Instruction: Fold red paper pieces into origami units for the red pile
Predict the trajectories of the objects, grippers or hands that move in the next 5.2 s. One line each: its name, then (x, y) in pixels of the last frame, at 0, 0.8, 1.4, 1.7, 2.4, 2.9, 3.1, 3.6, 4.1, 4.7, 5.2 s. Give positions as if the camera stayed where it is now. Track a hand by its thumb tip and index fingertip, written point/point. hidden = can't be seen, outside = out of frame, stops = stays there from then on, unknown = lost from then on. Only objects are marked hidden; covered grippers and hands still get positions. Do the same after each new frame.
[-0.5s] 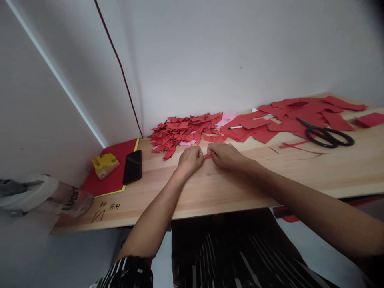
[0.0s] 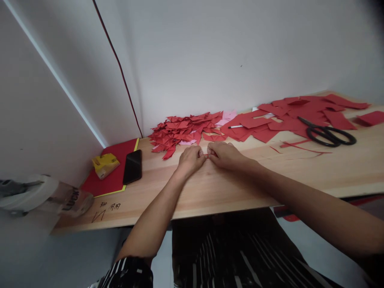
left hand: (206, 156)/(202, 158) (202, 157)/(201, 158) (204, 158)/(201, 159) (199, 159)/(201, 161) (200, 160)/(202, 162) (200, 160)/(201, 163) (200, 159)/(201, 162) (205, 158)/(207, 161) (204, 159)/(206, 162) stops
right hand: (212, 154)/(212, 156) (214, 153)/(212, 156) (214, 153)/(211, 155) (215, 153)/(212, 156) (215, 155)/(214, 159) (212, 156)/(213, 158) (214, 155)/(215, 158) (213, 155)/(213, 157) (212, 155)/(213, 161) (211, 155)/(213, 160) (224, 136)/(226, 140)

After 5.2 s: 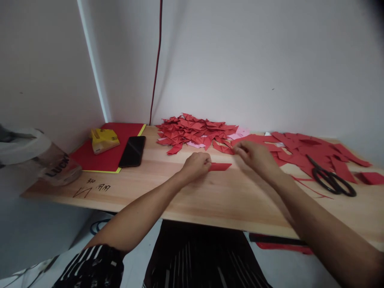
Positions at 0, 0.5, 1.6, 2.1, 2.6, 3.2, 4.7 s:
folded red paper piece: (217, 166) (215, 167) (211, 162) (209, 163) (206, 165) (209, 169) (211, 152)
white pen with black tip: hidden hidden (257, 131) (248, 151) (242, 145) stops
left hand: (206, 164)/(209, 167) (206, 165)/(209, 167) (207, 167)/(210, 164) (204, 168)/(209, 164) (203, 166)/(210, 160) (208, 166)/(209, 167) (214, 155)/(214, 156)
right hand: (236, 150)/(236, 154) (248, 139)/(247, 143) (249, 130)/(244, 130) (251, 149)/(247, 146) (213, 161)/(211, 164) (212, 165)/(214, 171) (219, 161)/(212, 160)

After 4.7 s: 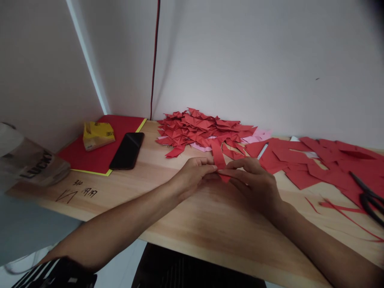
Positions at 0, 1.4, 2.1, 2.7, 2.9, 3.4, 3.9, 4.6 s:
folded red paper piece: (220, 162) (224, 163) (223, 162) (223, 160) (226, 161) (232, 163) stops
left hand: (224, 168)/(223, 168) (219, 177)/(227, 176) (223, 179)/(226, 175) (223, 178)/(226, 173) (220, 179)/(222, 168) (235, 180)/(228, 170) (232, 174)/(231, 179) (225, 172)/(224, 178)
right hand: (230, 174)/(221, 172) (224, 172)/(230, 181) (224, 172)/(230, 181) (223, 171)/(229, 176) (222, 170)/(226, 167) (228, 164)/(235, 174) (228, 163)/(235, 174) (226, 165)/(226, 172)

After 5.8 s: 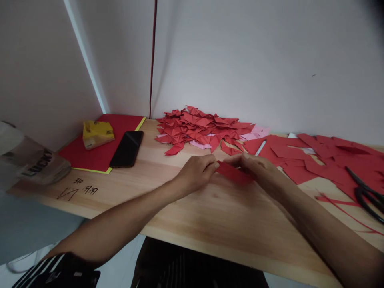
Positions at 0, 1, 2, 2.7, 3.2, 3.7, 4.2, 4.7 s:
folded red paper piece: (233, 172) (229, 191) (228, 182) (227, 180) (224, 172) (224, 176) (221, 171) (226, 174)
left hand: (218, 165)/(211, 175) (217, 176)/(217, 182) (223, 173)/(219, 177) (222, 168)/(218, 177) (219, 163)/(216, 170) (222, 169)/(221, 175) (222, 170)/(219, 174) (224, 171)/(213, 181)
right hand: (241, 153)/(228, 163) (224, 172)/(227, 180) (225, 167)/(231, 178) (224, 167)/(231, 180) (226, 166)/(232, 178) (225, 167)/(234, 179) (225, 167)/(232, 180) (220, 178)/(225, 188)

